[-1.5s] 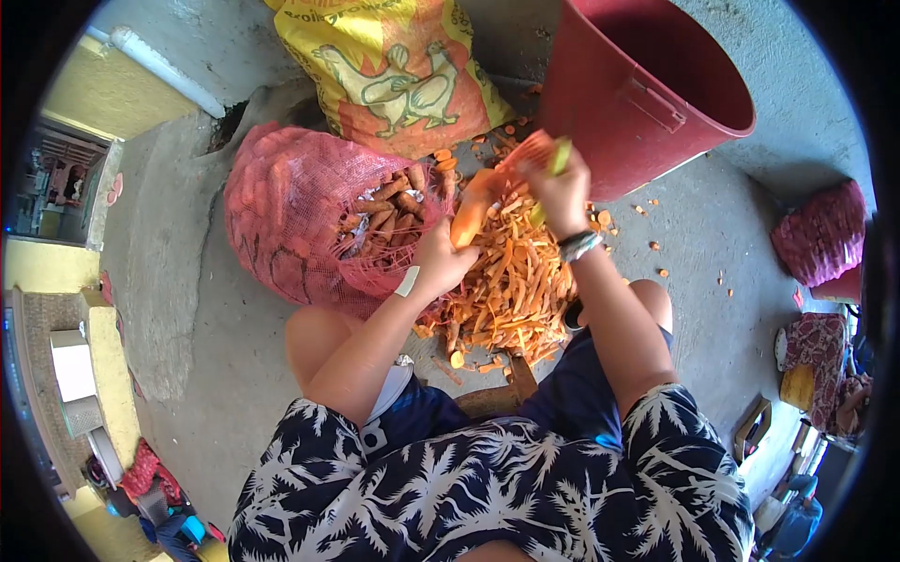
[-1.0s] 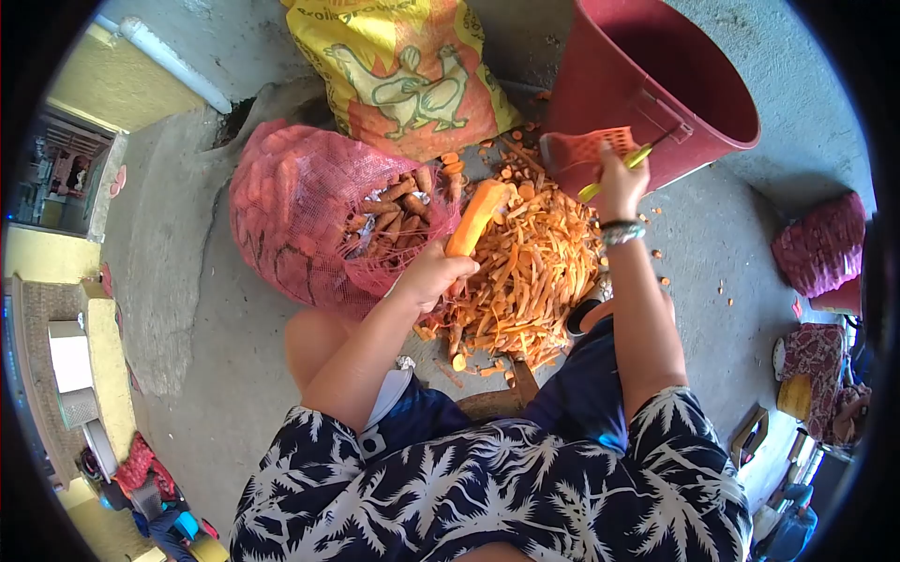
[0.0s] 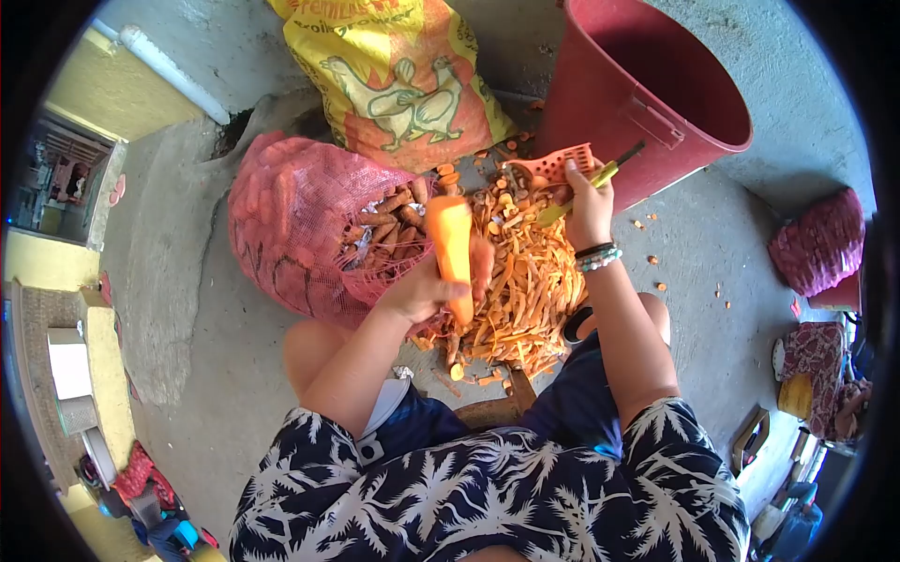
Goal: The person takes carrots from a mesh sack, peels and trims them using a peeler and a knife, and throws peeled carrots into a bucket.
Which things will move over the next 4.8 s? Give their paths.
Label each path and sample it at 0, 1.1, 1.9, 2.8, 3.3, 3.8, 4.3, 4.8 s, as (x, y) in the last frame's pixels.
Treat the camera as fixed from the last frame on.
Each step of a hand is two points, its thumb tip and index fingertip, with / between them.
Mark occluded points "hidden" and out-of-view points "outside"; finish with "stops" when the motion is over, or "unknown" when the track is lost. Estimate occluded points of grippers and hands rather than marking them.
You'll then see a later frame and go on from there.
thick peeled carrot: (453, 253) (456, 244) (464, 241) (448, 237) (435, 314) (707, 63) hidden hidden
orange plastic peeler: (551, 169) (521, 185) (524, 189) (550, 183) (622, 165) (594, 175) (550, 166) (503, 200)
knife with yellow-green handle: (595, 181) (565, 184) (568, 189) (584, 200) (648, 197) (625, 200) (584, 183) (534, 196)
left hand: (475, 285)/(481, 256) (457, 256)/(446, 239) (458, 248)/(452, 228) (472, 249)/(464, 243) (452, 303)/(451, 304) (454, 140)/(443, 127) (401, 239)/(391, 238) (359, 242)/(351, 254)
right hand: (571, 161)/(576, 158) (537, 172)/(537, 164) (541, 175)/(542, 172) (565, 178)/(571, 177) (642, 171)/(646, 171) (613, 175)/(619, 176) (568, 164)/(571, 165) (512, 191)/(511, 187)

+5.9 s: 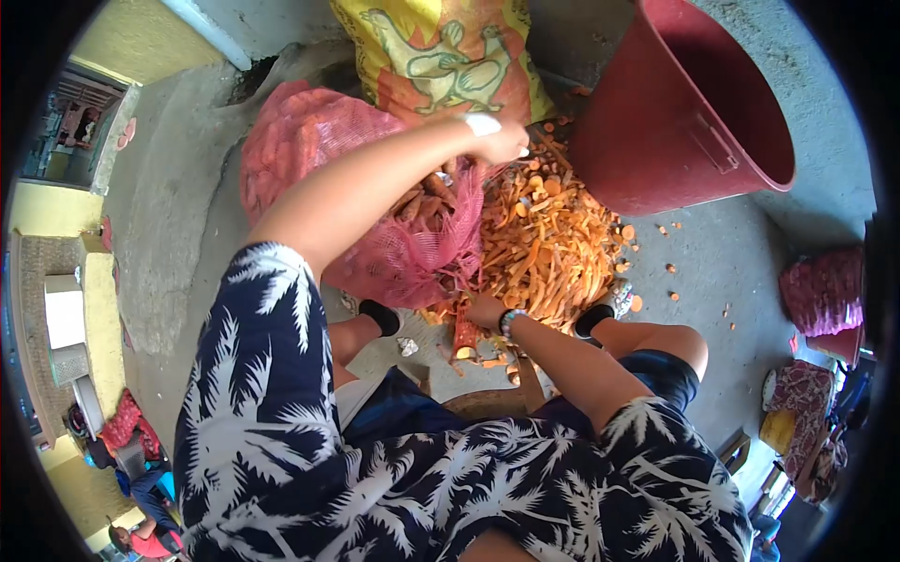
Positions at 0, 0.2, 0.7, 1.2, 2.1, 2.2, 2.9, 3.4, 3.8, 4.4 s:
orange plastic peeler: (465, 327) (537, 338) (534, 343) (531, 348) (401, 294) (376, 280) (472, 353) (500, 347) (494, 297) (569, 280)
knife with yellow-green handle: hidden hidden (545, 276) (490, 268) (379, 254) (363, 228) (441, 280) (486, 309) (504, 270) (606, 236)
left hand: (525, 154)/(506, 160) (532, 175)/(522, 192) (537, 254)/(531, 262) (566, 214)/(563, 207) (420, 171)/(406, 178) (425, 180)/(408, 188) (577, 212)/(587, 214) (459, 202)/(442, 172) (375, 275)/(366, 271) (351, 231)/(314, 240)
right hand: (465, 321)/(474, 326) (529, 334)/(536, 330) (510, 274)/(509, 275) (521, 336)/(533, 336) (383, 272)/(382, 256) (372, 254)/(372, 242) (467, 331)/(468, 326) (490, 330)/(494, 320) (500, 278)/(504, 267) (581, 250)/(577, 242)

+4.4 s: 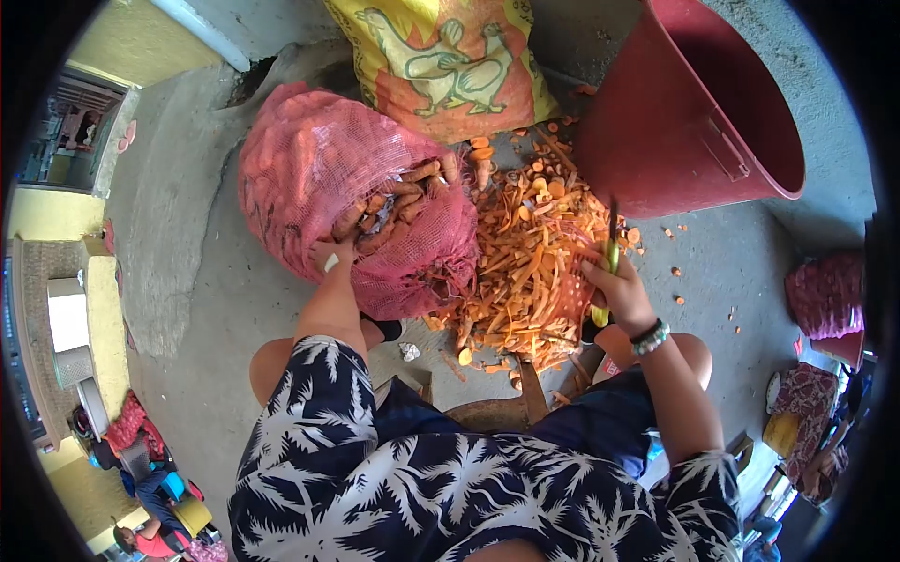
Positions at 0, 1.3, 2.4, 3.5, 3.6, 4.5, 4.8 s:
large tapered carrot: hidden hidden (536, 236) (504, 185) (498, 197) (502, 189) (515, 194)
orange plastic peeler: (572, 296) (564, 281) (573, 284) (564, 291) (550, 293) (527, 280) (548, 282)
knife with yellow-green handle: (612, 250) (578, 250) (580, 236) (564, 236) (555, 239) (555, 233) (561, 229)
left hand: (350, 238)/(313, 247) (423, 232)/(416, 227) (538, 277)/(526, 263) (521, 211)/(504, 170) (516, 210)/(505, 180) (494, 184)/(495, 173) (512, 201)/(511, 181)
right hand: (585, 265)/(581, 257) (568, 262)/(575, 256) (568, 256)/(569, 247) (557, 256)/(561, 250) (549, 258)/(545, 253) (536, 251)/(527, 243) (540, 250)/(529, 243)

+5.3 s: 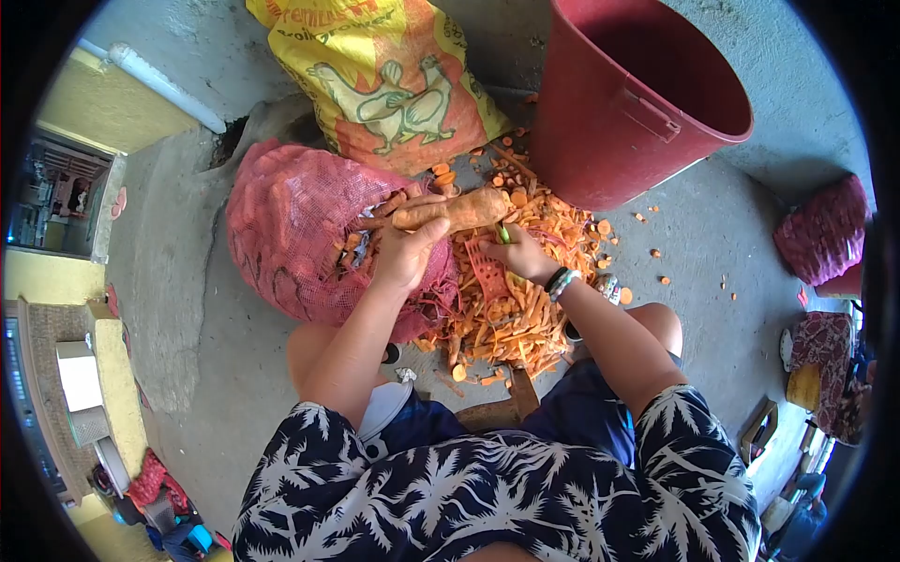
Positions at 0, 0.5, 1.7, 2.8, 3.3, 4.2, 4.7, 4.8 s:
large tapered carrot: (454, 212) (412, 200) (456, 245) (464, 250) (444, 224) (470, 247) (466, 242) (455, 236)
orange plastic peeler: (489, 273) (514, 193) (552, 143) (539, 144) (481, 205) (549, 147) (543, 148) (538, 156)
knife with yellow-green handle: (503, 233) (552, 188) (597, 149) (575, 148) (518, 184) (591, 150) (582, 146) (582, 152)
left hand: (449, 222)/(444, 201) (381, 192)/(405, 176) (443, 228)/(467, 229) (443, 231)/(466, 228) (427, 216)/(452, 205) (449, 228)/(477, 238) (444, 224)/(470, 223) (438, 220)/(465, 222)
right hand: (485, 247)/(476, 242) (519, 185)/(528, 179) (562, 133)/(571, 133) (541, 137)/(550, 128) (482, 204)/(490, 187) (551, 142)/(563, 132) (545, 140)/(557, 130) (544, 149)/(553, 142)

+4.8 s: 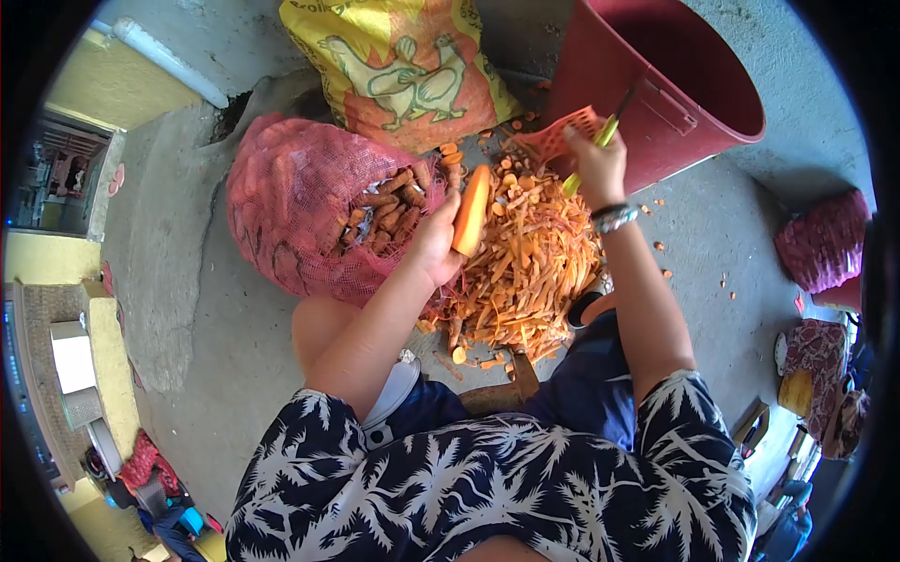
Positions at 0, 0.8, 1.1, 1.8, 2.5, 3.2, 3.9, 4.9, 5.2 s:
large tapered carrot: (471, 211) (454, 197) (479, 229) (479, 229) (465, 203) (477, 221) (465, 196) (456, 207) (467, 204)
orange plastic peeler: (558, 136) (508, 192) (557, 136) (532, 143) (497, 192) (558, 129) (502, 187) (552, 150) (503, 193)
knife with yellow-green handle: (603, 136) (557, 185) (593, 136) (574, 139) (547, 171) (597, 135) (547, 170) (596, 159) (553, 178)
left hand: (455, 194)/(482, 197) (438, 187)/(467, 169) (458, 199)/(488, 211) (461, 198)/(488, 219) (443, 185)/(472, 188) (447, 196)/(484, 211) (443, 187)/(469, 179) (448, 193)/(471, 204) (449, 188)/(474, 190)
right hand: (565, 130)/(574, 123) (514, 186)/(524, 169) (563, 129)/(571, 120) (539, 137)/(551, 126) (509, 177)/(519, 165) (565, 122)/(579, 116) (512, 176)/(521, 166) (559, 145)/(572, 142) (508, 186)/(520, 171)

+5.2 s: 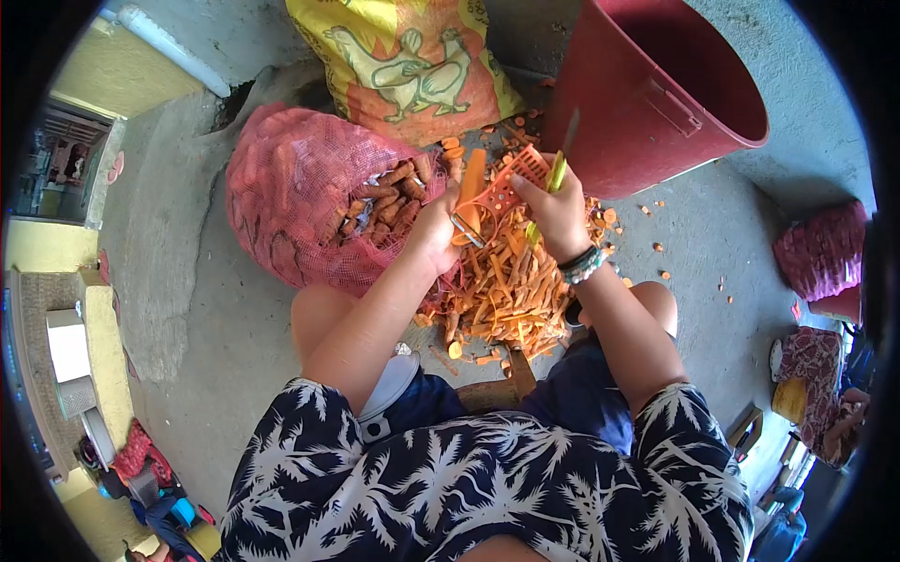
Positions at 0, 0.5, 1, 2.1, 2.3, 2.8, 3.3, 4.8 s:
large tapered carrot: (470, 197) (468, 197) (459, 177) (470, 195) (477, 195) (488, 197) (451, 179) (470, 211)
orange plastic peeler: (506, 187) (571, 138) (544, 169) (560, 169) (552, 162) (547, 151) (521, 267) (558, 272)
knife with yellow-green handle: (557, 173) (615, 148) (590, 175) (606, 164) (607, 167) (588, 144) (505, 211) (536, 224)
left hand: (452, 180)/(477, 183) (472, 187)/(479, 187) (464, 185)/(457, 163) (481, 206)/(471, 184) (488, 206)/(476, 192) (495, 211)/(487, 199) (464, 190)/(450, 175) (487, 232)/(479, 206)
right hand: (512, 179)/(524, 165) (582, 130)/(595, 126) (563, 160)/(567, 166) (570, 162)/(570, 155) (566, 156)/(572, 149) (555, 147)/(569, 141) (503, 223)/(510, 216) (545, 240)/(553, 238)

